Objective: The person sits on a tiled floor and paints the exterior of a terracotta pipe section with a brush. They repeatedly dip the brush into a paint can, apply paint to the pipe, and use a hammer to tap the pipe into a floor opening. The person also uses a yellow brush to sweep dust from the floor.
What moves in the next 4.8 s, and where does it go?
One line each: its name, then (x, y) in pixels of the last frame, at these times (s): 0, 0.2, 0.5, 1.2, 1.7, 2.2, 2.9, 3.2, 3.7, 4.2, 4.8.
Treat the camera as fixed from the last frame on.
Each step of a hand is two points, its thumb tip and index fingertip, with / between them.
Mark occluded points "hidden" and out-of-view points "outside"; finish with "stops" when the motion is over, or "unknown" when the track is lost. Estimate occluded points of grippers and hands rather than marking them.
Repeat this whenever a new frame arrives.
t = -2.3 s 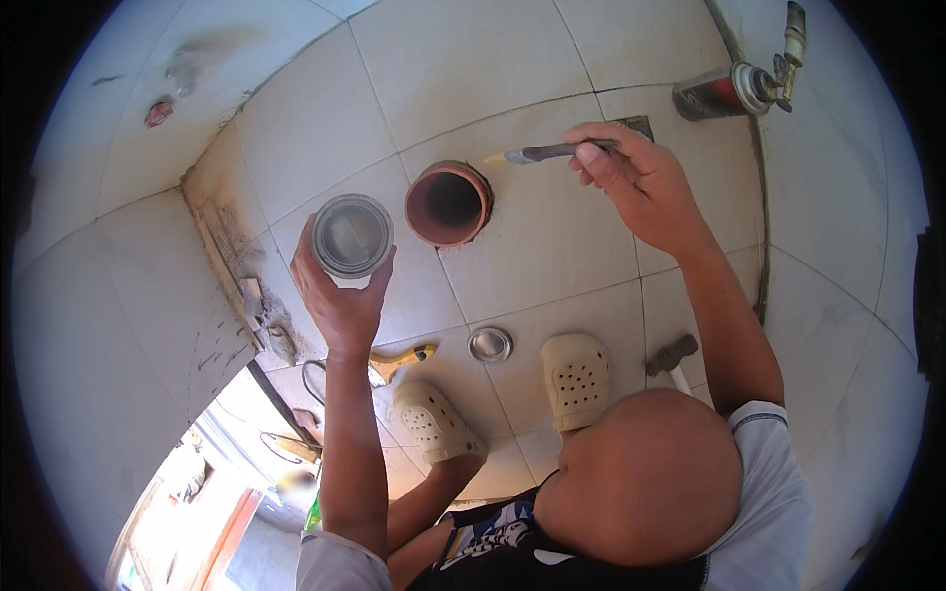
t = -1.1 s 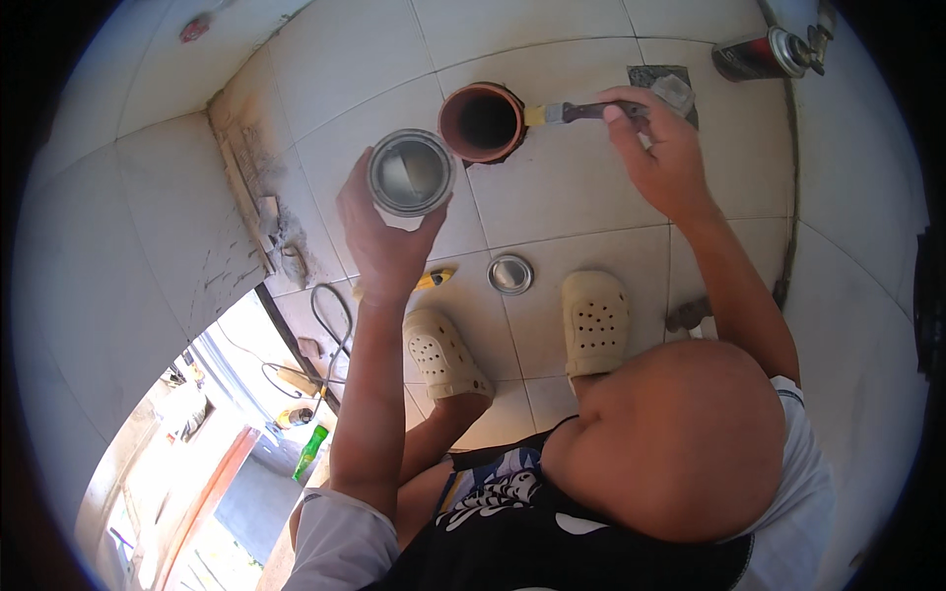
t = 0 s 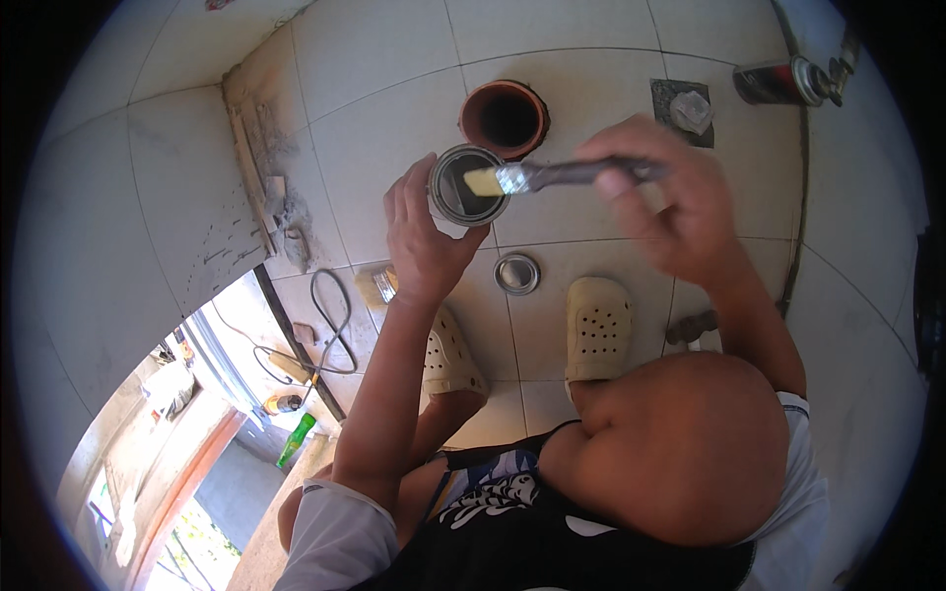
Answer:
small metal paint can: (467, 189) (490, 188) (502, 184) (502, 164) (465, 159) (461, 164) (466, 163) (462, 166) (460, 168) (461, 174) (455, 169)
small dark-handled paintbrush: (562, 174) (522, 193) (554, 165) (594, 131) (630, 101) (586, 107) (575, 93) (580, 101) (585, 127) (585, 131) (624, 93)
left hand: (479, 218)/(434, 156) (493, 214)/(453, 149) (512, 216)/(468, 152) (517, 203)/(465, 146) (493, 196)/(426, 146) (484, 199)/(419, 151) (481, 194)/(413, 147) (478, 193)/(410, 149) (479, 197)/(411, 152) (481, 203)/(413, 158) (475, 198)/(406, 153)
right hand: (604, 177)/(591, 146) (539, 218)/(529, 189) (576, 167)/(572, 147) (648, 108)/(628, 103) (681, 89)/(665, 85) (605, 105)/(603, 91) (589, 96)/(583, 79) (596, 106)/(592, 87) (598, 131)/(601, 121) (598, 132)/(600, 122) (640, 96)/(641, 80)

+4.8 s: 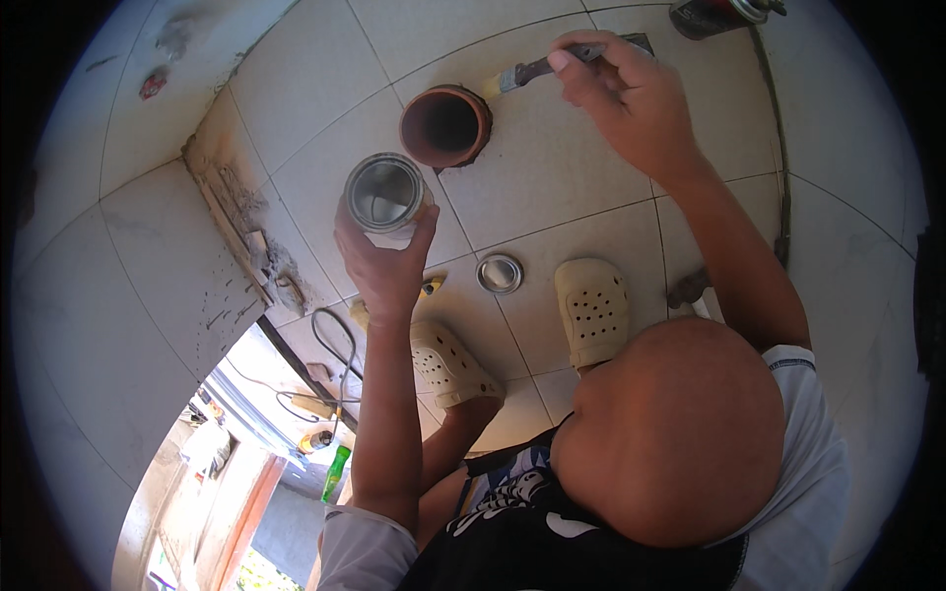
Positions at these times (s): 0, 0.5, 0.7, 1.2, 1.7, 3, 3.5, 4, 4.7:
small metal paint can: (386, 197) (349, 241) (218, 329) (260, 313) (303, 293) (295, 309) (295, 309) (316, 285) (247, 322)
small dark-handled paintbrush: (544, 66) (453, 123) (318, 170) (353, 179) (396, 188) hidden (383, 225) (370, 216) hidden
round metal can lid: (500, 273) (500, 273) (500, 273) (500, 273) (500, 270) (347, 241) (353, 240) (363, 224) hidden
left hand: (433, 211)/(356, 187) (425, 234)/(360, 162) (379, 227)/(302, 144) (359, 240)/(303, 201) (399, 234)/(345, 202) (335, 224)/(313, 204) (393, 266)/(326, 193) (384, 242)/(332, 205) (236, 325)/(224, 344)
right hand: (554, 65)/(556, 48) (484, 103)/(458, 73) (310, 214)/(305, 163) (597, 133)/(610, 107) (536, 294)/(487, 256) (379, 253)/(349, 216) (391, 248)/(360, 190) (381, 203)/(372, 125) (383, 197)/(364, 146)

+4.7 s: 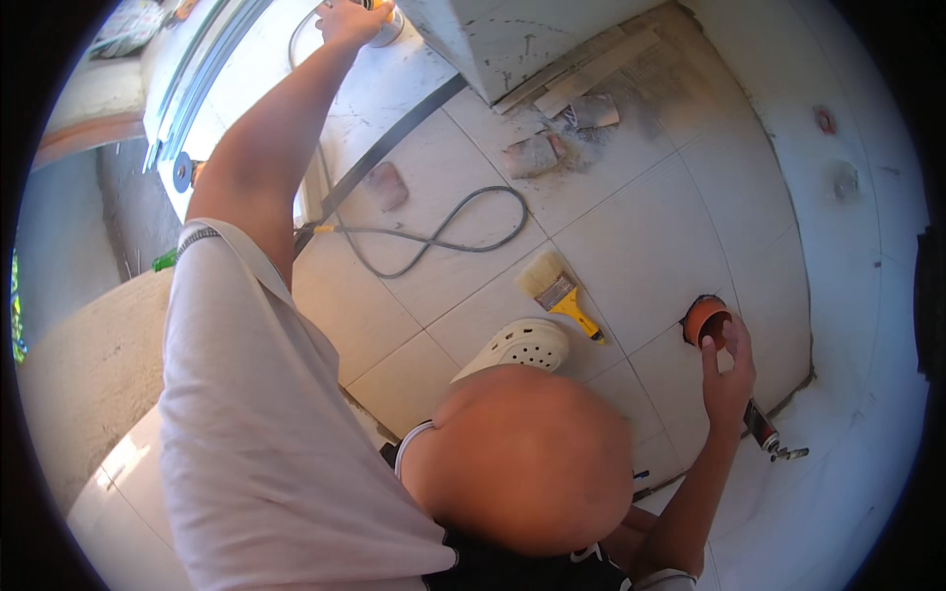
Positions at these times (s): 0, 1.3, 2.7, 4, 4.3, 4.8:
small metal paint can: (384, 25) hidden hidden (413, 23) stops
wide yellow-handled brush: (562, 295) (562, 295) (562, 295) (561, 291) (647, 347) (676, 382)
left hand: (381, 8)/outside (755, 204)/(747, 212) (623, 530)/(681, 493) (593, 554)/(629, 518) (631, 572)/(665, 540) (700, 538)/(708, 557)
right hand: (709, 338)/(732, 315) (775, 310)/(812, 255) (693, 281)/(713, 265) (562, 308)/(570, 293) (636, 376)/(641, 370) (647, 401)/(648, 401)

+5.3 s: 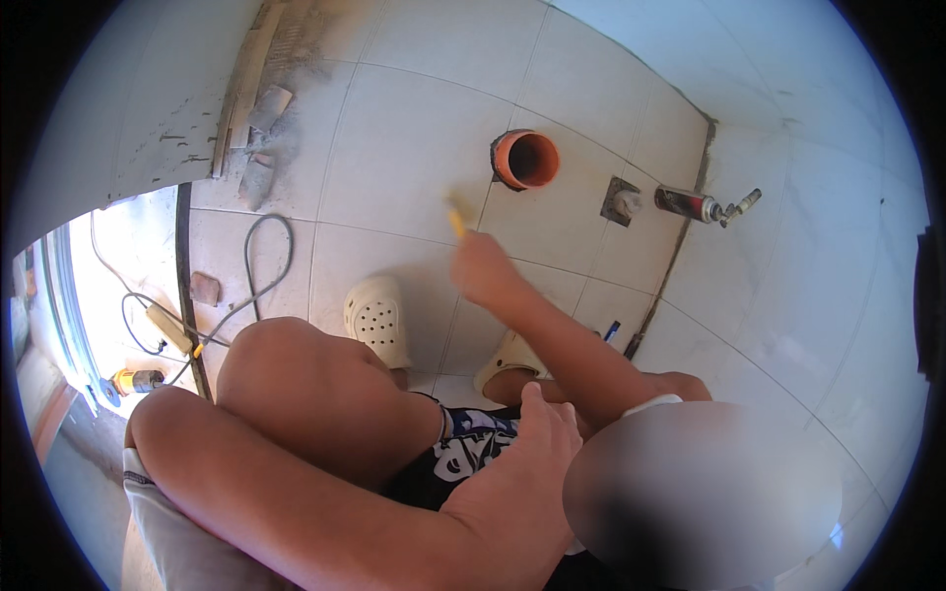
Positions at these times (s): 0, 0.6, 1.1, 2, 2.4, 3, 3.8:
wide yellow-handled brush: (457, 220) (479, 251) (504, 261) (297, 201) (321, 211) (326, 194) (539, 97)
left hand: (511, 422)/(517, 466) (525, 430)/(509, 499) (537, 520)/(554, 450) (552, 454)/(575, 461) (525, 468)/(534, 455) (517, 493)/(504, 463) (526, 481)/(545, 424)
right hand: (455, 258)/(462, 257) (481, 288)/(487, 291) (525, 280)/(530, 285) (375, 209)/(384, 209) (370, 194)/(376, 182) (354, 179)/(361, 174) (538, 107)/(552, 103)

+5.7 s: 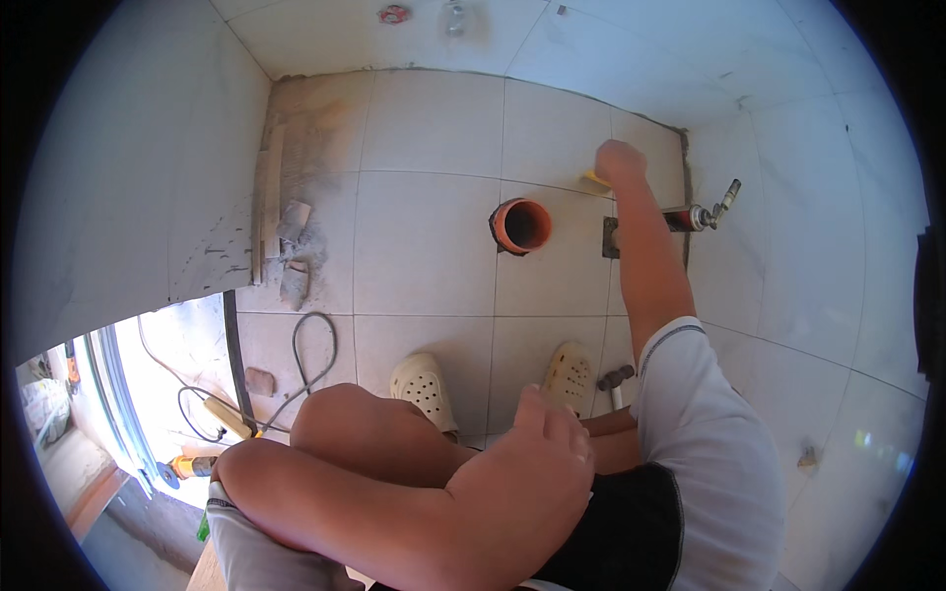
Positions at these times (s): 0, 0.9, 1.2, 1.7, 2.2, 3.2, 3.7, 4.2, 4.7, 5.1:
wide yellow-handled brush: (594, 180) (442, 142) (415, 162) (394, 221) (361, 223) (372, 266) (391, 289) (617, 225) (611, 256) (622, 290)
left hand: (568, 474)/(567, 436) (537, 485)/(556, 441) (548, 507)/(570, 459) (552, 528)/(578, 480) (554, 527)/(574, 477) (351, 459)/(342, 451) (527, 507)/(549, 463) (514, 497)/(543, 454) (525, 496)/(553, 450) (516, 511)/(553, 466)
right hand: (602, 159)/(603, 161) (448, 136)/(458, 129) (425, 159)/(427, 158) (419, 216)/(425, 216) (373, 218)/(375, 215) (398, 270)/(397, 266) (426, 303)/(428, 299) (628, 240)/(630, 237) (627, 269)/(627, 264) (633, 309)/(636, 310)

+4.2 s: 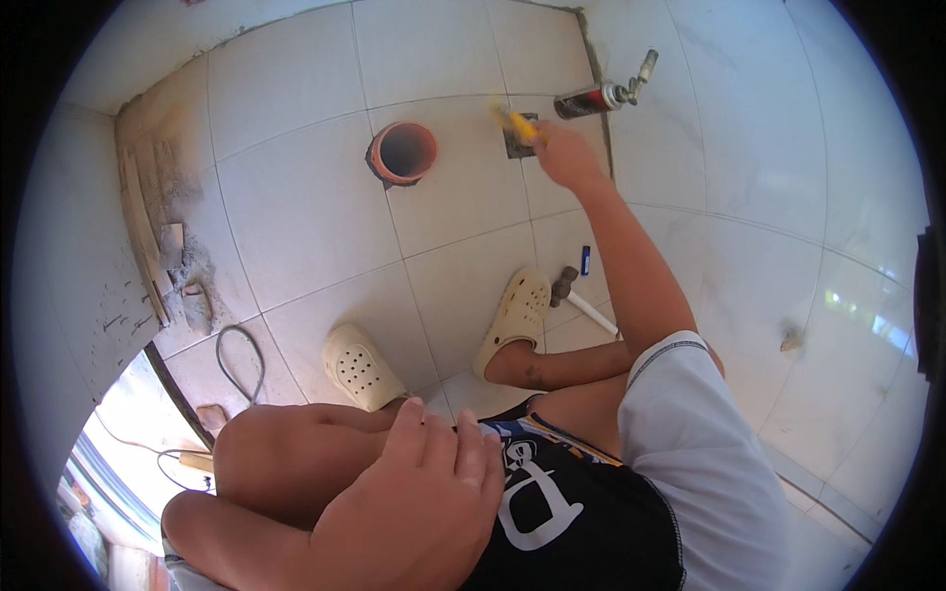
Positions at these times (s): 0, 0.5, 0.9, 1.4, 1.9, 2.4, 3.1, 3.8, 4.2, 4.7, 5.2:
wide yellow-handled brush: (519, 126) (521, 160) (543, 194) (510, 234) (318, 297) (246, 327) (234, 283) stops
slim dark hand tool: (615, 258) (615, 258) (615, 258) (615, 258) (615, 258) (615, 258) (615, 258) (615, 258) (617, 240) (619, 244) (571, 281)
left hand: (460, 503)/(479, 443) (472, 499)/(489, 436) (471, 511)/(497, 450) (475, 509)/(502, 445) (490, 504)/(519, 435) (478, 507)/(508, 436) (444, 505)/(472, 447) (477, 451)/(481, 386) (475, 425)/(479, 364) (483, 414)/(479, 346) (488, 410)/(480, 366)
right hand: (535, 139)/(538, 135) (542, 170)/(542, 165) (561, 211)/(564, 212) (523, 252)/(526, 254) (350, 314)/(358, 312) (277, 347)/(279, 341) (517, 190)/(517, 184) (573, 254)/(585, 253) (600, 256)/(613, 251) (603, 249)/(611, 247) (565, 316)/(575, 303)

